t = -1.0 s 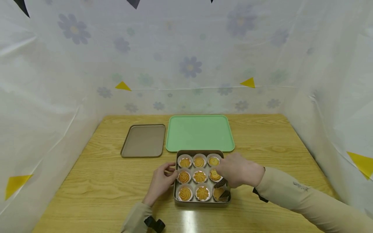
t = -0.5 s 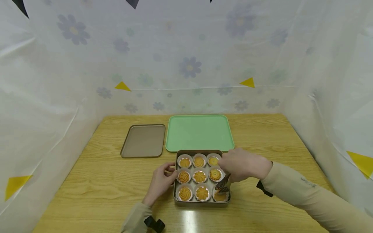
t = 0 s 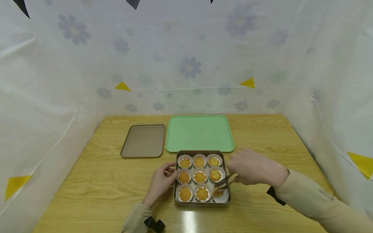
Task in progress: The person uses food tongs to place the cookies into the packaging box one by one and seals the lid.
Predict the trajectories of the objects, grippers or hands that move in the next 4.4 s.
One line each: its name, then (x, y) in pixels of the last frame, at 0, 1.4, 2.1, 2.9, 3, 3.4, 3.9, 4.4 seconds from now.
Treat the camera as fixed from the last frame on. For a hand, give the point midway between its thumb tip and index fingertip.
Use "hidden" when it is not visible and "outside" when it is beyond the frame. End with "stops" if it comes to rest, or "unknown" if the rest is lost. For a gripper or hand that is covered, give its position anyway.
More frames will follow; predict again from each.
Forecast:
metal food tongs: (228, 181) (231, 182) (231, 181) (234, 186) (234, 186) (232, 172) (245, 139) (258, 144)
right hand: (238, 182) (243, 180) (241, 180) (242, 188) (242, 188) (236, 174) (249, 144) (261, 148)

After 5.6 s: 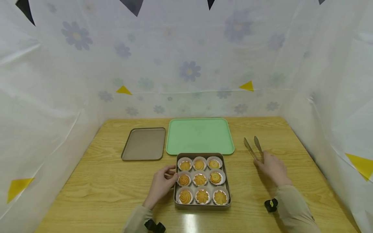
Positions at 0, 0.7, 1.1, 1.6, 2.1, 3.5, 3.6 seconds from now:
square bronze tin lid: (145, 144) (145, 144) (145, 144) (145, 144) (145, 144) (144, 129) (148, 128)
left hand: (179, 171) (179, 171) (178, 169) (147, 148) (126, 143) (123, 137) (126, 136)
right hand: (261, 161) (258, 159) (252, 150) (243, 148) (243, 147) (238, 148) (237, 148)

